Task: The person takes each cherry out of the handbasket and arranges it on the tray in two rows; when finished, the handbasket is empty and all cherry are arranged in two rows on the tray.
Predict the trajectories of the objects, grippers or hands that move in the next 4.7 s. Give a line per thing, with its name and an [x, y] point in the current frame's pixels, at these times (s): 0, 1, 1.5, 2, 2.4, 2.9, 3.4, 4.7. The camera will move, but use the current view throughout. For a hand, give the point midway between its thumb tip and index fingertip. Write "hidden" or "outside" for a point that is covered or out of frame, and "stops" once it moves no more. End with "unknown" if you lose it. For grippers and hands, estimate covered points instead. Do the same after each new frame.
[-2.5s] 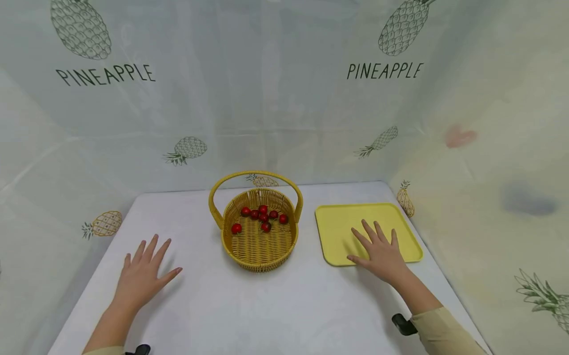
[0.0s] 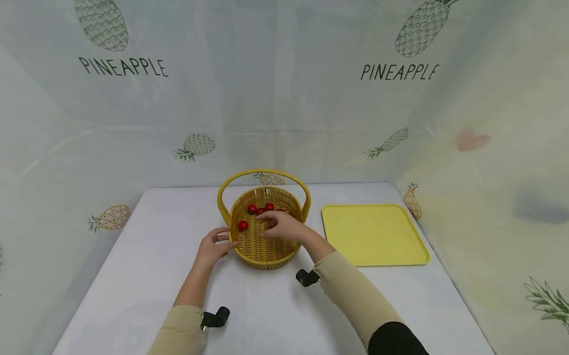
red cherry: [243, 226] [243, 226] [243, 229] [243, 232] [244, 233] [250, 229] [265, 227] [297, 232]
right hand: [257, 230] [243, 227] [239, 233] [240, 237] [241, 236] [247, 232] [262, 232] [293, 237]

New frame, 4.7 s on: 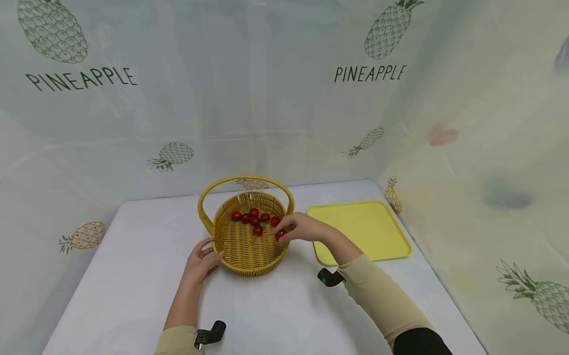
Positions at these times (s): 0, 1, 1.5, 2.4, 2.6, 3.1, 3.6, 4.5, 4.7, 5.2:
red cherry: [280, 236] [312, 228] [316, 224] [319, 217] stops
right hand: [276, 241] [313, 228] [318, 225] [319, 221] [318, 220] [317, 221] [315, 220] [314, 221] [316, 221] [321, 222]

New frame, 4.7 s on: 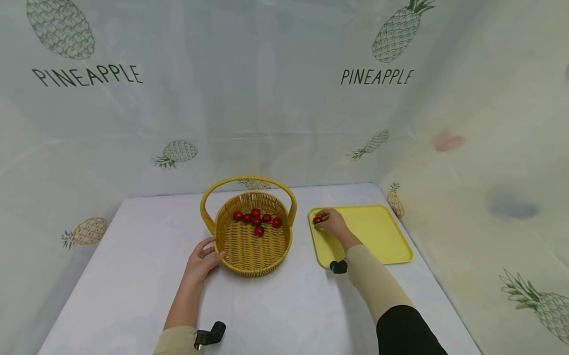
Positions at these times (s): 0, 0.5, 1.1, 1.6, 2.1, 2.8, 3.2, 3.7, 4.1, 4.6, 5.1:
right hand: [318, 223] [323, 224] [310, 232] [290, 239] [270, 241] [259, 235] [257, 235] [256, 237] [256, 239] stops

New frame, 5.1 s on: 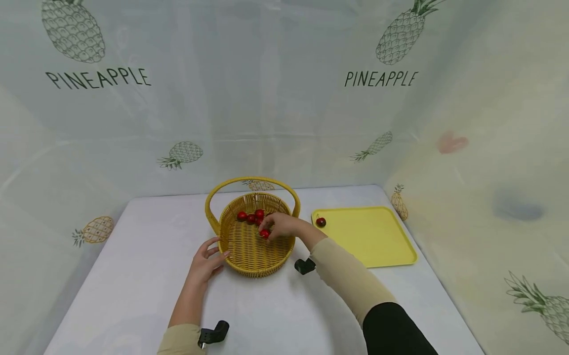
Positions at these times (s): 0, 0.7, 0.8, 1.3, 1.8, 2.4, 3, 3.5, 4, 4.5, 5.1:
red cherry: [265, 234] [280, 242] [283, 243] [300, 244] [317, 242] [331, 241] [334, 234] [335, 228] [335, 224] stops
right hand: [263, 240] [278, 250] [282, 251] [300, 253] [317, 249] [331, 244] [335, 236] [337, 229] [338, 227] [338, 224] [336, 223]

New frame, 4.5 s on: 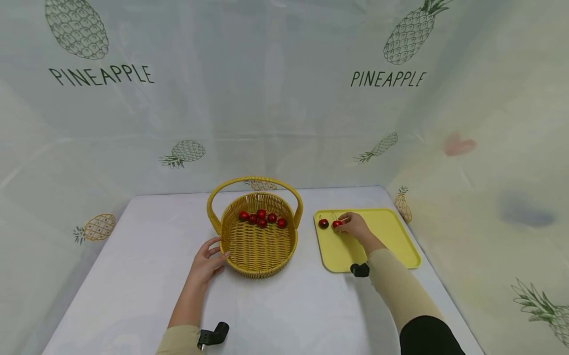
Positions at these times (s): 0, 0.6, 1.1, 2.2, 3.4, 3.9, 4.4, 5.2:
right hand: [341, 226] [339, 225] [340, 225] [335, 224] [285, 242] [273, 236] [264, 230] [260, 228]

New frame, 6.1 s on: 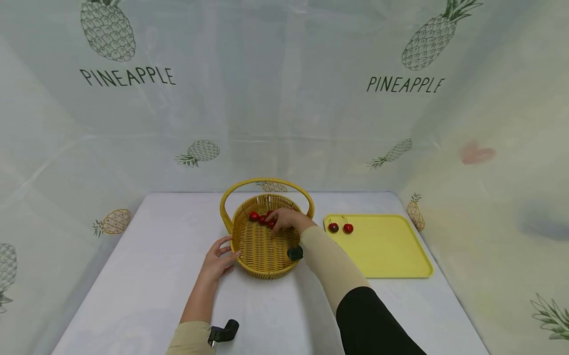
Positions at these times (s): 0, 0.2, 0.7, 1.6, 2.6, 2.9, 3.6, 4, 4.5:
red cherry: [270, 224] [270, 224] [271, 225] [276, 233] [295, 242] [305, 245] [329, 246] [339, 246] [348, 242]
right hand: [268, 230] [269, 231] [269, 231] [276, 239] [295, 247] [306, 250] [330, 248] [342, 246] [351, 243]

